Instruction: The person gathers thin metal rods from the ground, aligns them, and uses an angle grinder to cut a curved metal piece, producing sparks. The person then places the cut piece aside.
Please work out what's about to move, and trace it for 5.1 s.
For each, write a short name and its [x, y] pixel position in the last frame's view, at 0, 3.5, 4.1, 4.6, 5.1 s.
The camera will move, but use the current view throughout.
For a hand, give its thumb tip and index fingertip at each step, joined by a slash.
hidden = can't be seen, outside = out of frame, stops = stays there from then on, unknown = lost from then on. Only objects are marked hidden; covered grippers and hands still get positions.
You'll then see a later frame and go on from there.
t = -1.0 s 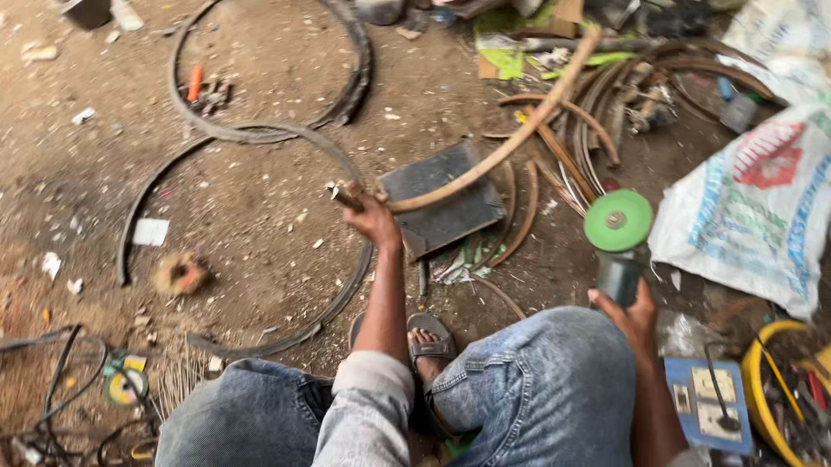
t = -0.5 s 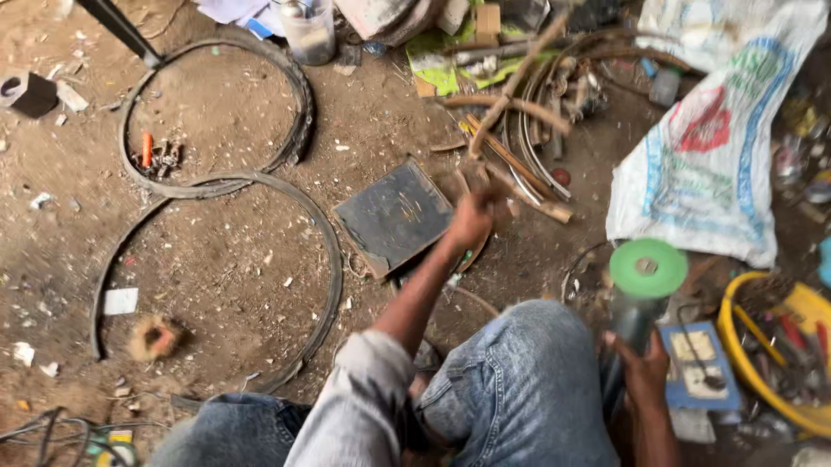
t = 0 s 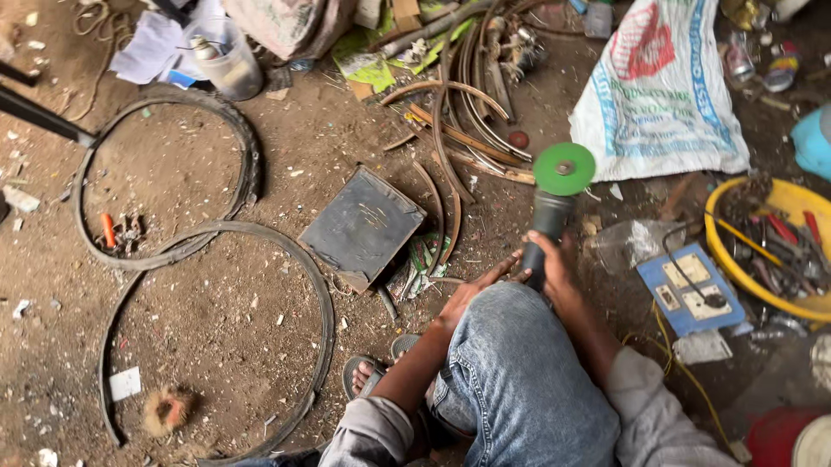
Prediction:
angle grinder with green disc: [554, 205] hidden [595, 278] stops
left hand: [512, 306]/[519, 271] [285, 370]/[272, 354] [312, 387]/[305, 368] [527, 288]/[499, 220] [515, 281]/[506, 243]

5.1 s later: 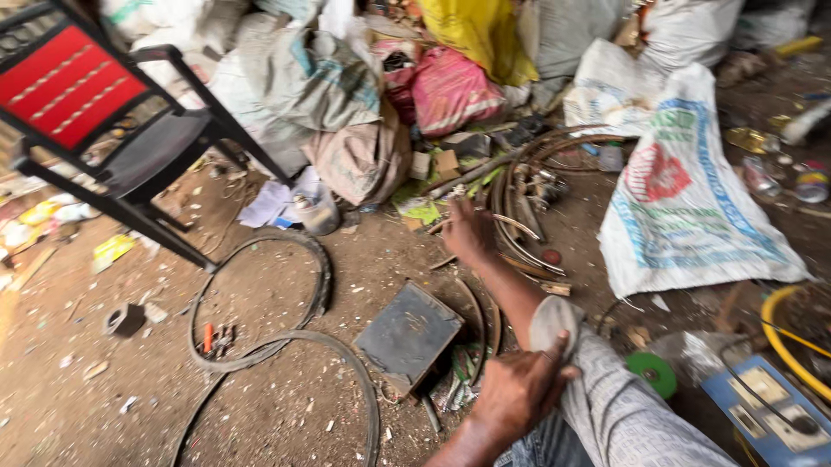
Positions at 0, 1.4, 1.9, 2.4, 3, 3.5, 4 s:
left hand: [570, 373]/[560, 334] [544, 372]/[528, 353] [576, 439]/[564, 410] outside/[446, 447] outside/[433, 458] outside/[417, 449] unknown
right hand: [449, 229]/[453, 202] [487, 182]/[503, 175] [481, 184]/[489, 175] [497, 408]/[481, 373] [522, 434]/[508, 389] [498, 414]/[488, 374] [487, 403]/[482, 372]

